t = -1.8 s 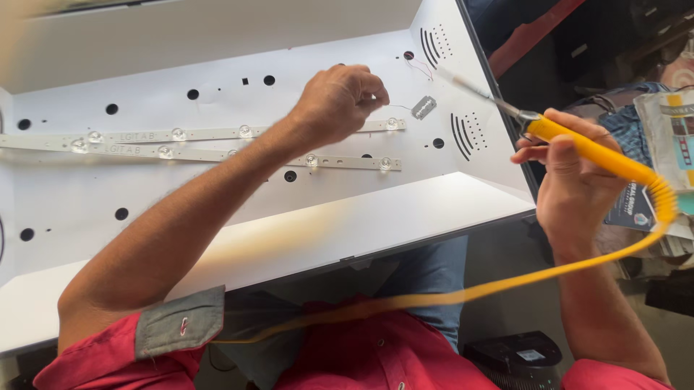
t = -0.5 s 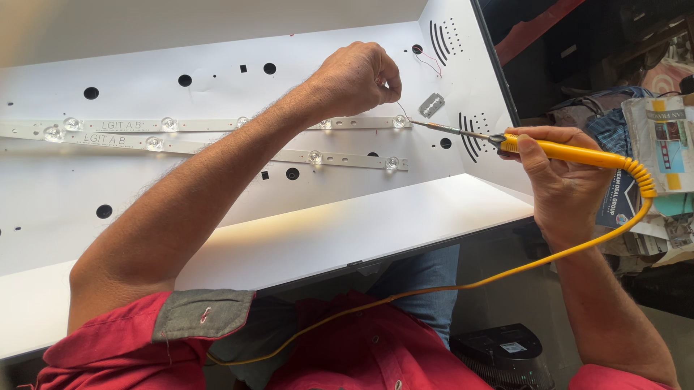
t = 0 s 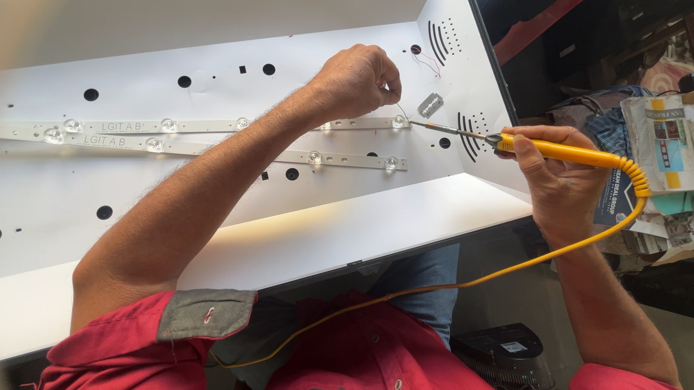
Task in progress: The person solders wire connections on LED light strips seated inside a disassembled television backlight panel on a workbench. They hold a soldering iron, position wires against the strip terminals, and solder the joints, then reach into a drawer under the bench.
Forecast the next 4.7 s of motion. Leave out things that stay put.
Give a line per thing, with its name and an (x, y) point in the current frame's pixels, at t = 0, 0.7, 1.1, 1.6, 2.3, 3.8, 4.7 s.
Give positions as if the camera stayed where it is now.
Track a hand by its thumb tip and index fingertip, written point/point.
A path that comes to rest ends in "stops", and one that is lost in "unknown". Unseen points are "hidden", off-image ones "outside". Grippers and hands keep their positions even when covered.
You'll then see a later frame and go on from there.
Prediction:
yellow soldering iron: (523, 145) (518, 149) (517, 147) (516, 149) (525, 144) (505, 155) (510, 155)
right hand: (520, 143)/(523, 135) (508, 149)/(515, 141) (506, 149)/(513, 142) (506, 151)/(512, 143) (517, 145)/(528, 139) (489, 158)/(495, 144) (493, 159)/(500, 145)

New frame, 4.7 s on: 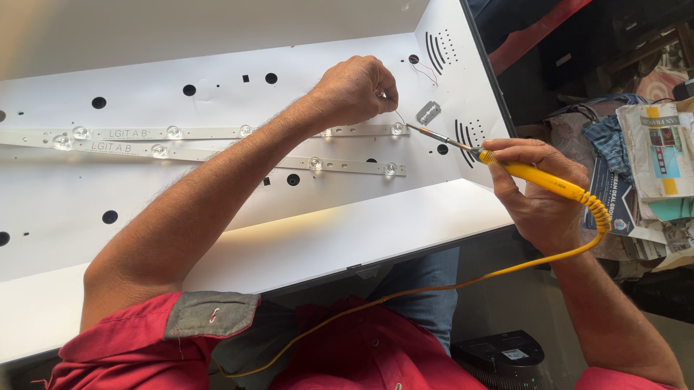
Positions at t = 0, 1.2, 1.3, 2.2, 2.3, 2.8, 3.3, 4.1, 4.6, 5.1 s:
yellow soldering iron: (505, 164) (552, 188) (553, 192) (537, 240) (535, 239) (532, 240) (526, 240) (531, 239) (525, 239) (524, 238)
short solder wire: (398, 114) (381, 136) (385, 138) (412, 175) (412, 176) (411, 177) (408, 178) (406, 173) stops
left hand: (388, 107)/(390, 108) (391, 116)/(382, 108) (394, 123)/(381, 116) (404, 169)/(406, 169) (402, 170)/(404, 170) (402, 170)/(403, 169) (400, 171)/(402, 171) (395, 167)/(395, 167) stops
right hand: (490, 167)/(496, 155) (541, 191)/(556, 184) (546, 195)/(561, 188) (527, 239)/(543, 240) (526, 237)/(543, 242) (525, 241)/(541, 243) (520, 242)/(533, 244) (524, 240)/(538, 242) (519, 240)/(533, 240) (517, 239)/(531, 238)

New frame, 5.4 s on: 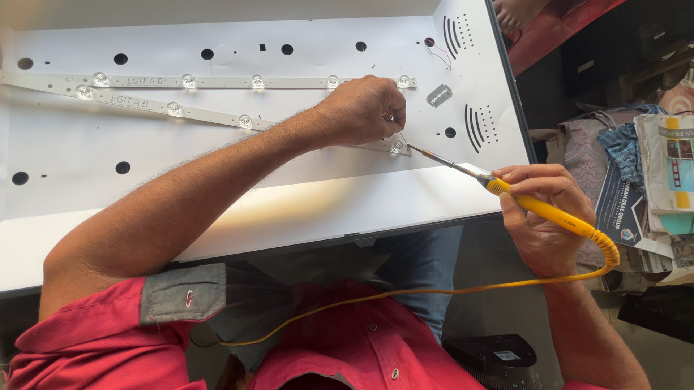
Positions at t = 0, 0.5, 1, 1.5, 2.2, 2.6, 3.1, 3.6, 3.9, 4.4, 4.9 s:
yellow soldering iron: (509, 192) (507, 192) (513, 191) (536, 186) (600, 193) (610, 198) (615, 199) (589, 186) (579, 196) (450, 42) hidden
short solder wire: (401, 134) (400, 136) (403, 134) (405, 117) hidden hidden hidden (312, 124) hidden hidden hidden
white LED strip: (208, 116) (208, 116) (208, 116) (208, 116) (249, 118) (274, 132) (276, 149) (95, 181) stops
left hand: (392, 129)/(393, 130) (394, 131)/(392, 131) (396, 129)/(394, 130) (401, 111)/(401, 112) (429, 145)/(410, 141) (451, 143)/(436, 137) (460, 155)/(440, 136) (299, 121)/(310, 109) (293, 138)/(303, 113) outside outside
right hand: (501, 193)/(514, 190) (499, 194)/(511, 189) (506, 193)/(519, 188) (530, 187)/(546, 187) (596, 195)/(620, 193) (608, 199)/(626, 200) (613, 200)/(634, 201) (597, 201)/(600, 187) (586, 210)/(593, 193) (477, 97)/(465, 95) unknown

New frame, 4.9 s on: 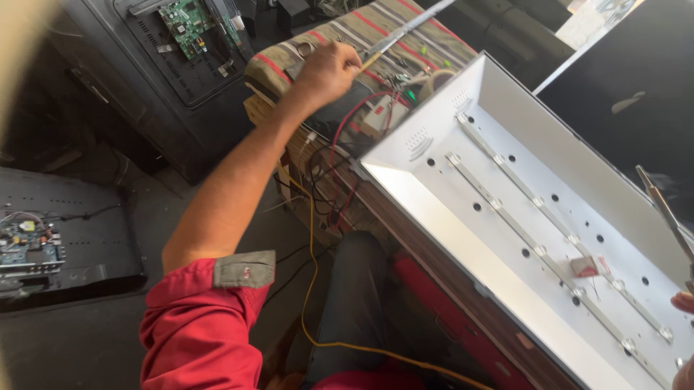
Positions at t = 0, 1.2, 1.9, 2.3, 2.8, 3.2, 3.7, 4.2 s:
yellow soldering iron: hidden (621, 230) (479, 215) (458, 220) (543, 244) (522, 231) (464, 245) (457, 249)
white TV backlight panel: (537, 230) (537, 230) (522, 219) (505, 210) (525, 159) (514, 167) (523, 231) (553, 260)
long thin metal strip: (390, 39) (396, 28) (390, 35) (342, 78) stops
left hand: (357, 64)/(358, 63) (378, 15)/(381, 20) (374, 30)/(373, 15) (356, 47)/(355, 48) (372, 76)/(375, 74) (418, 110)/(419, 95) (413, 80)/(415, 80) unknown

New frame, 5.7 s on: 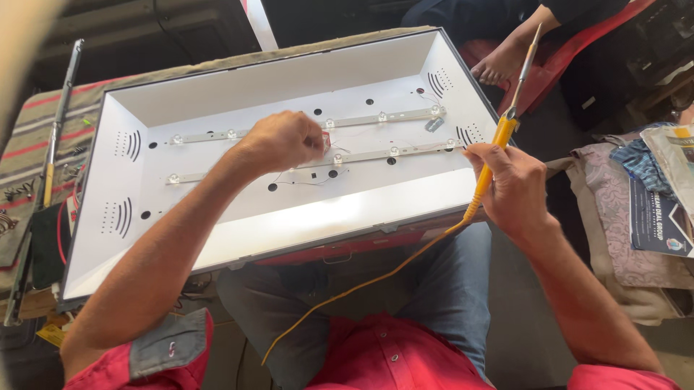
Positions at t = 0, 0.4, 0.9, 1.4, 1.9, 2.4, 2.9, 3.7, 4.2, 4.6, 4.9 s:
yellow soldering iron: (504, 130) (472, 129) (455, 130) (502, 122) (505, 148) (473, 196) (460, 204) (457, 202) (457, 200) (468, 106) (426, 101)
thin red wire: (331, 152) (388, 177) (428, 151) (430, 148) (428, 146) (405, 119) (403, 117) (401, 117) (402, 117) (408, 120) (398, 121)
left hand: (319, 156)/(318, 155) (351, 128)/(342, 116) (430, 151)/(432, 154) (425, 154)/(427, 154) (421, 151)/(423, 151) (401, 125)/(402, 123) (399, 122)/(399, 121) (398, 122)/(397, 122) (400, 123)/(399, 122) (404, 127)/(408, 124) (393, 130)/(397, 127)
right hand: (466, 156)/(472, 149) (448, 158)/(450, 151) (434, 159)/(437, 151) (449, 159)/(468, 148) (486, 194)/(490, 158) (473, 215)/(484, 196) (454, 226)/(461, 210) (452, 223)/(458, 207) (457, 219)/(462, 204) (444, 137)/(444, 123) (405, 133)/(401, 118)

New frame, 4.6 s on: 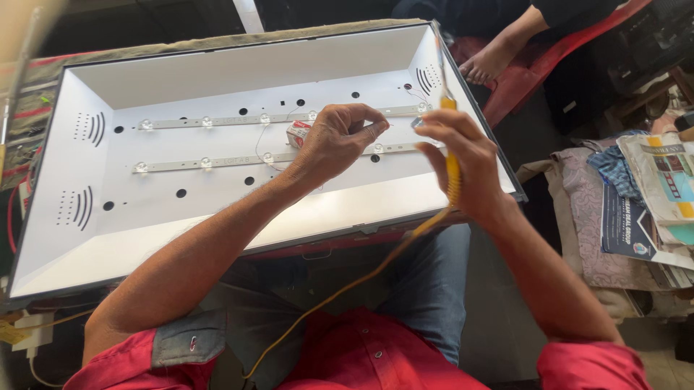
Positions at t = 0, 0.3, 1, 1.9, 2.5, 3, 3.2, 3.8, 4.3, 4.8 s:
yellow soldering iron: (449, 114) (406, 106) (391, 113) (496, 140) (440, 113) (425, 121) (377, 163) (372, 167) (383, 164) (459, 134)
white TV backlight panel: (269, 154) (269, 154) (269, 154) (298, 135) (242, 141) (233, 144) stops
thin red wire: (388, 122) (362, 130) (331, 148) (40, 167) (53, 195) (109, 177) (146, 165) (146, 165) (146, 165) hidden
left hand: (384, 130)/(388, 127) (372, 134)/(376, 130) (361, 135)/(363, 136) (83, 129)/(72, 127) (21, 136)/(18, 131) (147, 109)/(157, 106) (271, 114)/(273, 117) (289, 121)/(294, 124) (255, 111)/(258, 100) (359, 85)/(365, 75)
right hand: (423, 144)/(424, 130) (383, 138)/(379, 123) (365, 140)/(367, 132) (470, 130)/(476, 129) (427, 129)/(432, 128) (409, 133)/(412, 134) (366, 168)/(370, 155) (372, 180)/(367, 162) (380, 178)/(386, 157) (454, 142)/(463, 126)

